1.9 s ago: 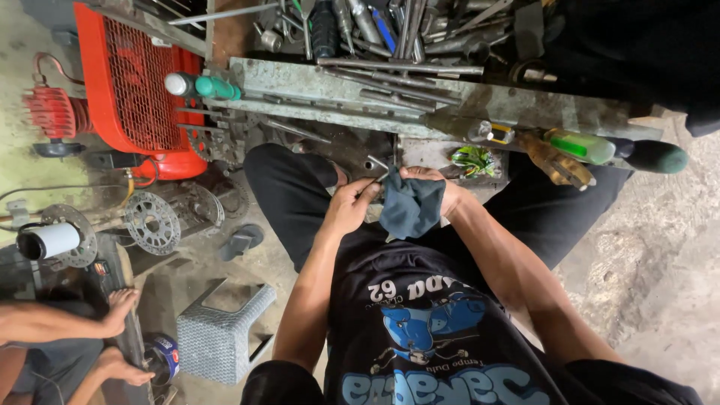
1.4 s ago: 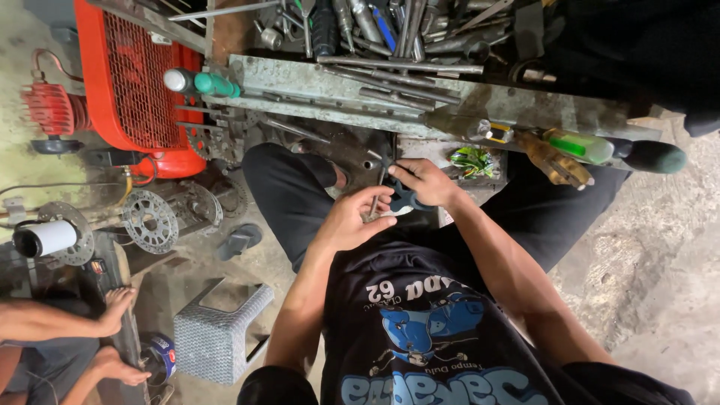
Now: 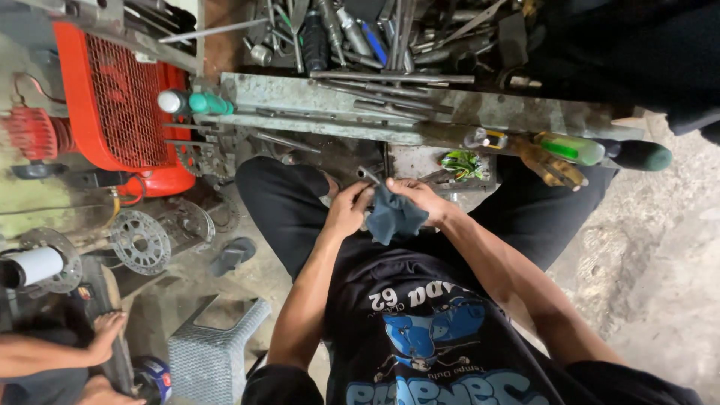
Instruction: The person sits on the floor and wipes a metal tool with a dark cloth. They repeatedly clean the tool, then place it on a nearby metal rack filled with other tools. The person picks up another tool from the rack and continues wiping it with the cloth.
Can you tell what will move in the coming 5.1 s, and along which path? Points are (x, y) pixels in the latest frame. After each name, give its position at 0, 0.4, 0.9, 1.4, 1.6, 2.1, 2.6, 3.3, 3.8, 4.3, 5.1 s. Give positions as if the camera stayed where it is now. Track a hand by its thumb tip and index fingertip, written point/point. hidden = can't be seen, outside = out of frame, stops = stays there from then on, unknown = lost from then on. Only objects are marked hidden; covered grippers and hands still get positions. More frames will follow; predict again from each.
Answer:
dark blue-grey cloth: (395, 215) (398, 218) (355, 194) (349, 186) (329, 202) (350, 187) (365, 175) (355, 203) (350, 204) (348, 203) (363, 196)
T-shaped metal wrench: (372, 185) (315, 167) (326, 183) (328, 198) (320, 186) (336, 216) (337, 193) (340, 188) (334, 189) (333, 186) (330, 181)
left hand: (371, 191)/(374, 185) (316, 172)/(322, 172) (315, 186)/(321, 189) (322, 205)/(329, 207) (319, 195)/(319, 195) (332, 218)/(327, 215) (336, 199)/(341, 202) (338, 191)/(338, 194) (334, 186)/(334, 196) (327, 186)/(331, 193) (328, 190)/(331, 190)
right hand: (391, 181)/(383, 195) (390, 201)/(395, 211) (358, 184)/(360, 187) (342, 166)/(349, 164) (332, 190)/(336, 185) (339, 173)/(348, 164) (391, 139)/(356, 148) (354, 189)/(354, 184) (349, 184)/(353, 180) (345, 189)/(350, 184) (374, 173)/(358, 177)

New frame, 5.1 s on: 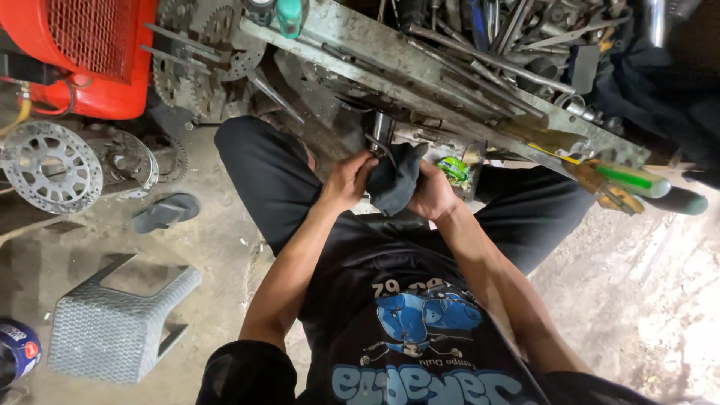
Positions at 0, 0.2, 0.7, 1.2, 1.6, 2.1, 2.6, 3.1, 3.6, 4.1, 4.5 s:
dark blue-grey cloth: (395, 178) (397, 183) (402, 177) (409, 176) (400, 193) (388, 218) (408, 180) (404, 175) (403, 174) (414, 170) (412, 170)
T-shaped metal wrench: (378, 154) (383, 157) (384, 165) (380, 180) (377, 182) (377, 191) (392, 158) (373, 143) (381, 155) (393, 180) (395, 180)
left hand: (374, 162)/(374, 163) (381, 164)/(381, 163) (379, 176)/(377, 172) (390, 201)/(396, 180) (400, 186)/(387, 184) (392, 173)/(390, 151) (387, 171)/(388, 168) (365, 150)/(367, 159) (374, 162)/(373, 174) (381, 185)/(375, 190) (384, 184)/(379, 189)
right hand: (416, 158)/(394, 158) (418, 161)/(391, 165) (407, 166)/(407, 163) (410, 165)/(416, 169) (385, 191)/(392, 185) (385, 221)/(396, 212) (418, 172)/(410, 179) (409, 176)/(416, 178) (410, 167)/(407, 159) (410, 167)/(411, 156) (414, 164)/(419, 156)

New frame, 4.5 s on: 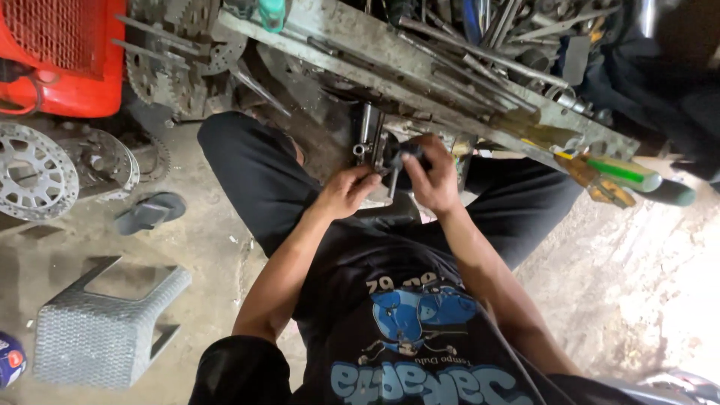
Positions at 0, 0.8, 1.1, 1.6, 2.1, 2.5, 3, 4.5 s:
dark blue-grey cloth: (405, 164) (416, 176) (413, 175) (413, 184) (404, 183) (415, 162) (394, 159) (408, 161)
T-shaped metal wrench: (388, 174) (387, 170) (392, 178) (392, 181) (397, 180) (385, 167) (371, 158) (369, 157)
left hand: (377, 179)/(372, 184) (382, 177)/(371, 177) (384, 183)/(372, 182) (387, 186)/(371, 185) (386, 184)/(380, 182) (376, 171)/(373, 179) (368, 164)/(365, 179) (357, 161)/(355, 184)
right hand: (407, 158)/(411, 149) (407, 169)/(418, 165) (404, 166)/(416, 158) (403, 176)/(407, 176) (415, 151)/(402, 156) (417, 146)/(414, 151) (384, 162)/(391, 146) (433, 140)/(426, 138)

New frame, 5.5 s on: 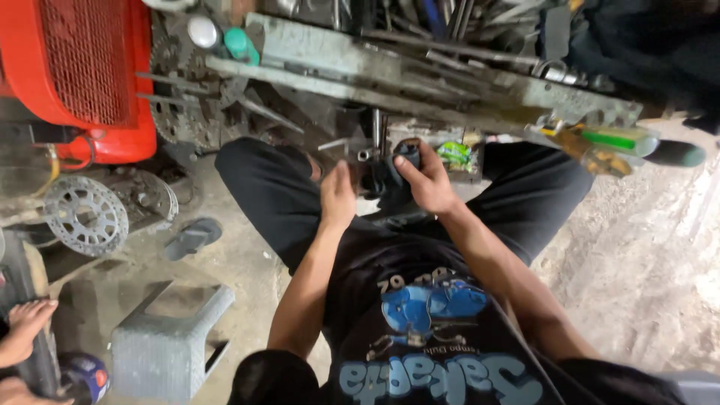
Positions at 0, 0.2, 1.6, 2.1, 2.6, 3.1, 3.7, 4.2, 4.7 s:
dark blue-grey cloth: (397, 178) (398, 170) (421, 164) (445, 169) (424, 191) (424, 192) (429, 206) (437, 188) (412, 228)
T-shaped metal wrench: (345, 152) (342, 158) (363, 165) (358, 172) (370, 203) (376, 195) (396, 205) (420, 215) (428, 233)
left hand: (342, 165)/(356, 180) (334, 169)/(348, 189) (369, 182)/(375, 196) (355, 188)/(368, 210) (362, 199)/(370, 223) (376, 203)/(384, 224) (385, 216)/(393, 234) (434, 248)/(436, 220) (435, 243)/(405, 226)
right hand: (396, 156)/(396, 148) (410, 141)/(409, 131) (398, 173)/(413, 148) (434, 176)/(457, 153) (432, 250)/(416, 204) (436, 202)/(414, 156) (429, 199)/(417, 197) (434, 193)/(427, 182) (414, 229)/(408, 209)

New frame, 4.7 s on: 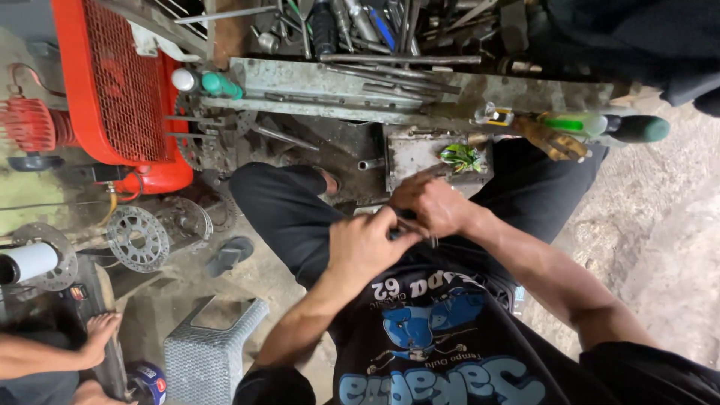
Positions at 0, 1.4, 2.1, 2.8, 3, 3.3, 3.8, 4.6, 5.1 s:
dark blue-grey cloth: (401, 225) (398, 196) (398, 175) (410, 201) (415, 183) (426, 183) (401, 175) (411, 179) (412, 172)
T-shaped metal wrench: (414, 228) (376, 211) (393, 213) (388, 210) (406, 226) (397, 224) (380, 210) (368, 191) (368, 196)
left hand: (421, 237)/(392, 223) (361, 204)/(371, 219) (380, 221)/(382, 230) (382, 214)/(371, 216) (392, 233)/(384, 229) (387, 228)/(388, 233) (372, 212)/(380, 232) (362, 194)/(369, 210) (360, 205)/(367, 220)
right hand: (402, 226)/(396, 207) (401, 190)/(399, 179) (389, 170)/(399, 159) (395, 209)/(405, 190) (401, 173)/(417, 164) (442, 144)/(419, 152) (454, 155)/(388, 156) (418, 182)/(407, 169) (424, 167)/(410, 152)

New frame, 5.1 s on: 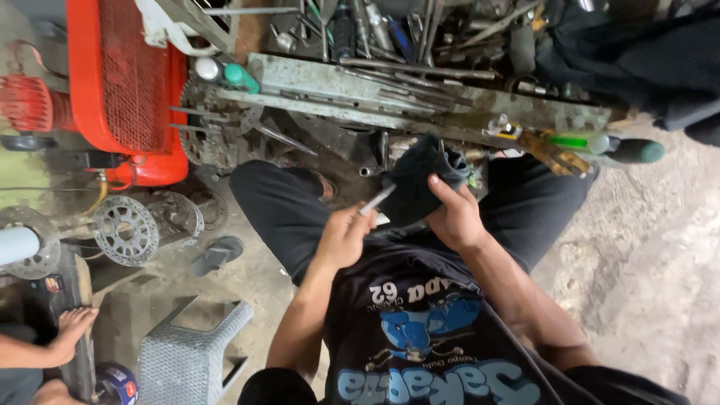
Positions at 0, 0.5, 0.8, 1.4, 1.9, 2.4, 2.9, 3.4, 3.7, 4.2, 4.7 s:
dark blue-grey cloth: (421, 182) (423, 183) (421, 180) (418, 180) (413, 182) (416, 177) (408, 185) (408, 187) (422, 180) (412, 183) (410, 200)
T-shaped metal wrench: (375, 202) (389, 206) (388, 199) (397, 196) (393, 203) (363, 196) (388, 205) (386, 206) (384, 207) (389, 195) (384, 187)
left hand: (367, 211)/(372, 227) (383, 208)/(382, 224) (382, 202)/(382, 218) (386, 204)/(384, 207) (381, 206)/(376, 217) (353, 201)/(359, 216) (381, 210)/(378, 229) (378, 211)/(378, 230) (377, 212)/(377, 230) (380, 204)/(371, 210) (374, 196)/(365, 191)
right hand: (434, 178)/(420, 163) (439, 178)/(419, 168) (438, 175)/(421, 163) (434, 174)/(412, 168) (433, 171)/(406, 166) (437, 161)/(411, 158) (431, 171)/(402, 168) (434, 170)/(402, 162) (446, 166)/(415, 156) (429, 172)/(410, 163) (432, 172)/(403, 173)

